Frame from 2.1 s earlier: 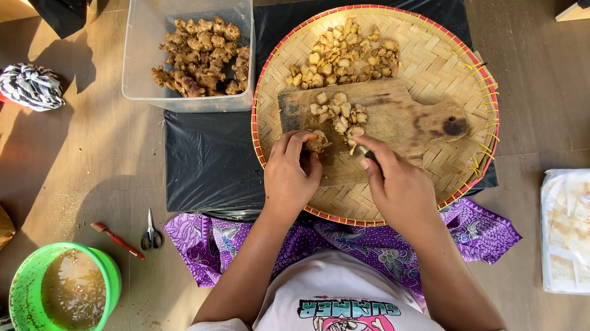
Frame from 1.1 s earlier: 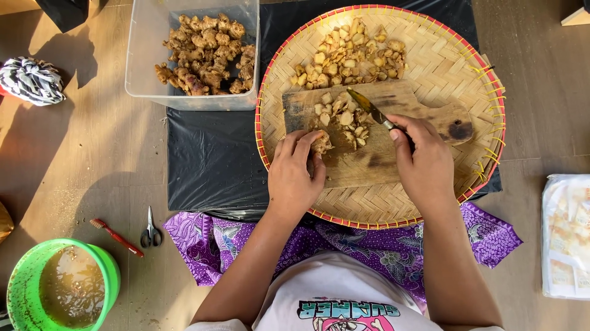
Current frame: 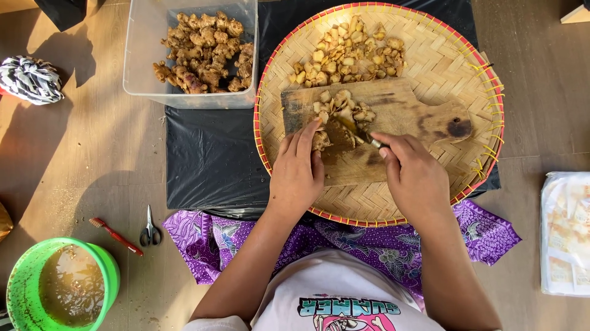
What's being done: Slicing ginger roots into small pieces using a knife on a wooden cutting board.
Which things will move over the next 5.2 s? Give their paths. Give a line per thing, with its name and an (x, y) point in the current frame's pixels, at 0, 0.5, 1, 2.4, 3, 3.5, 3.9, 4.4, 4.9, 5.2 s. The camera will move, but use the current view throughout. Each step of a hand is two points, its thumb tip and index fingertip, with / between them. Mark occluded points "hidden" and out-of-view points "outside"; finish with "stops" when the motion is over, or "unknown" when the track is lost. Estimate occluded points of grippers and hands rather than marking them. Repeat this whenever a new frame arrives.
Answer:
small black-handled knife: (365, 137) (360, 149) (338, 153) (336, 158) (334, 155) (353, 141) (348, 134) (356, 148) (340, 153) (330, 142)
left hand: (313, 155)/(319, 115) (314, 154)/(312, 116) (317, 152)/(317, 131) (316, 153)/(317, 137) (319, 148)/(317, 135) (308, 151)/(321, 130) (313, 152)/(320, 129) (314, 149)/(318, 130) stops
right hand: (387, 151)/(373, 136) (374, 167)/(362, 146) (358, 180)/(346, 152) (351, 194)/(343, 161) (351, 187)/(338, 159) (364, 160)/(353, 135) (360, 147)/(348, 130) (372, 166)/(359, 142) (352, 175)/(342, 153) (347, 162)/(333, 143)

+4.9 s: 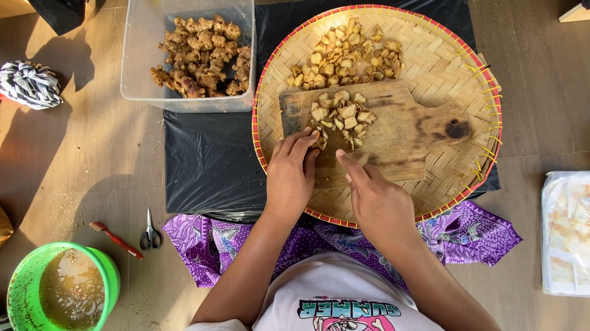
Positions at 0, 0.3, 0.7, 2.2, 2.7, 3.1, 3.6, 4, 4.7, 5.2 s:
small black-handled knife: (339, 154) (329, 144) (349, 140) (385, 57) (377, 61) (393, 48) (384, 138) (370, 73) (423, 51) (419, 60)
small heap of ginger slices: (343, 113) (343, 113) (343, 113) (363, 69) (358, 70) (359, 60) (359, 60) (359, 60) (370, 60) (370, 59)
left hand: (314, 150)/(317, 134) (315, 150)/(316, 135) (317, 151)/(315, 136) (316, 153)/(313, 134) (317, 153)/(314, 135) (317, 153)/(314, 135) (304, 109)/(315, 114) (311, 89)/(317, 83) (323, 64)/(345, 46) (320, 61)/(354, 46)
right hand: (352, 176)/(341, 154) (346, 163)/(333, 145) (364, 153)/(354, 138) (408, 64)/(401, 59) (402, 63)/(393, 62) (416, 53)/(408, 48) (399, 137)/(388, 134) (386, 71)/(378, 67) (450, 54)/(441, 52) (441, 68)/(433, 61)

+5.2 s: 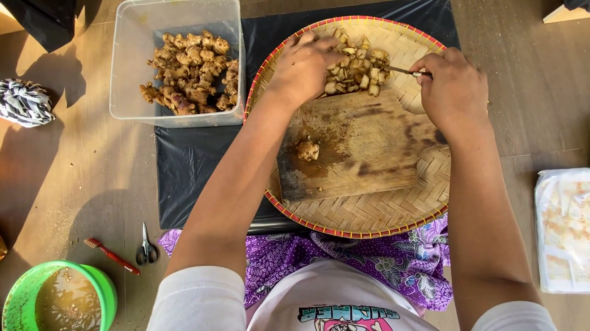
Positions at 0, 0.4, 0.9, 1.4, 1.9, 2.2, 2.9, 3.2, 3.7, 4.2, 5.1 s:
small black-handled knife: (406, 72) (411, 80) (404, 117) (355, 159) (345, 191) (342, 192) (328, 180) (326, 172) (333, 184) (326, 173) (341, 166)
knob of ginger root: (308, 150) (308, 150) (308, 150) (312, 160) (310, 166) (311, 167) (310, 168) (311, 165) (309, 166) (310, 164) (320, 144)
small heap of ginger slices: (358, 72) (357, 73) (344, 83) stops
left hand: (310, 73)/(343, 59) (295, 80)/(314, 65) (309, 171)/(303, 139) (309, 175)/(304, 151) (314, 177)/(306, 161) (311, 178)/(311, 162) (312, 177)/(313, 165) (313, 175)/(312, 162) (313, 176)/(312, 161) (314, 174)/(312, 162) (317, 152)/(323, 140)
right hand: (427, 79)/(419, 72) (432, 83)/(423, 79) (424, 126)/(415, 118) (367, 169)/(362, 160) (348, 204)/(344, 185) (348, 208)/(335, 181) (343, 205)/(328, 180) (339, 197)/(327, 173) (347, 210)/(333, 178) (342, 200)/(328, 172) (350, 190)/(339, 159)

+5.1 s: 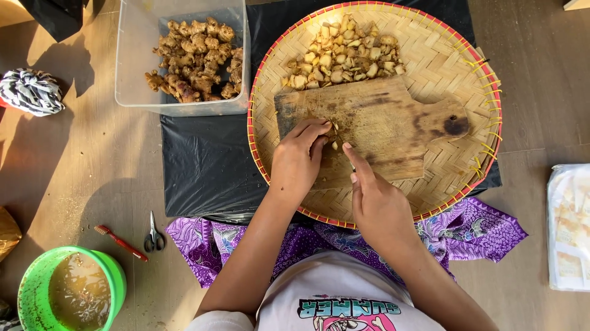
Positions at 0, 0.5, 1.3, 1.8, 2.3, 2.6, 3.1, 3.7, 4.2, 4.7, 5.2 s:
small black-handled knife: (348, 152) (339, 140) (353, 149) (341, 139) (354, 158) (352, 149) (342, 141) (347, 152) (337, 136) (349, 146) (342, 148)
left hand: (323, 138)/(329, 125) (322, 138)/(328, 126) (325, 141)/(333, 124) (331, 144)/(333, 132) (328, 143)/(327, 130) (324, 145)/(329, 130) (322, 145)/(330, 129) (321, 144)/(328, 132) (322, 143)/(328, 132) (320, 142)/(329, 128) (296, 141)/(324, 129)
right hand: (357, 177)/(345, 145) (350, 165)/(344, 137) (365, 176)/(355, 144) (353, 167)/(344, 141) (368, 186)/(358, 159) (363, 174)/(352, 142) (354, 162)/(345, 139) (356, 177)/(345, 146) (350, 166)/(342, 136) (363, 172)/(352, 141) (354, 172)/(343, 144)

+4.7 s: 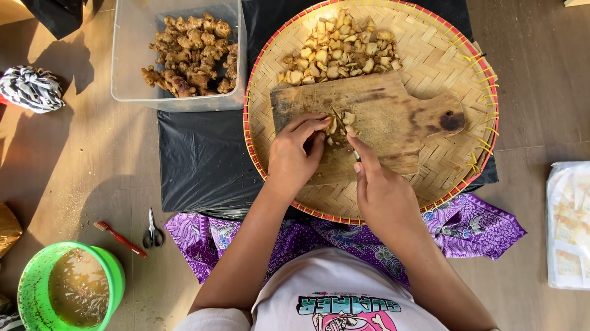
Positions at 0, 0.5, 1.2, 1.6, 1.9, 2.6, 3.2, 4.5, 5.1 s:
small black-handled knife: (349, 141) (342, 143) (335, 128) (355, 153) (346, 144) (352, 152) (350, 143) (346, 144) (334, 129)
left hand: (320, 136)/(329, 122) (296, 135)/(324, 123) (325, 134)/(329, 124) stops
right hand: (362, 166)/(352, 136) (354, 167)/(343, 138) (347, 156)/(338, 129) (364, 173)/(354, 146) (355, 170)/(344, 140) (365, 176)/(355, 152) (359, 168)/(349, 135) (356, 168)/(345, 138) (348, 159)/(337, 127)

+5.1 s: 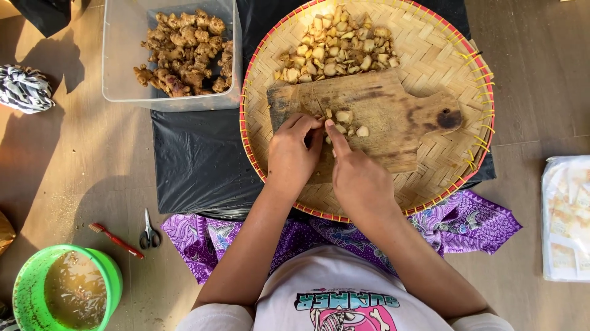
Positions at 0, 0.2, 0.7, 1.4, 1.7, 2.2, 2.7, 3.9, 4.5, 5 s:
small black-handled knife: (330, 127) (334, 138) (335, 140) (337, 143) (332, 131) (343, 142) (333, 128) (338, 146) (332, 130) (345, 149)
right hand: (344, 156)/(333, 125) (348, 167)/(337, 136) (347, 170)/(338, 144) (349, 169)/(338, 140) (345, 155)/(337, 131) (355, 165)/(346, 139) (347, 149)/(337, 125) (351, 174)/(339, 143) (345, 156)/(336, 132) (358, 173)/(346, 145)

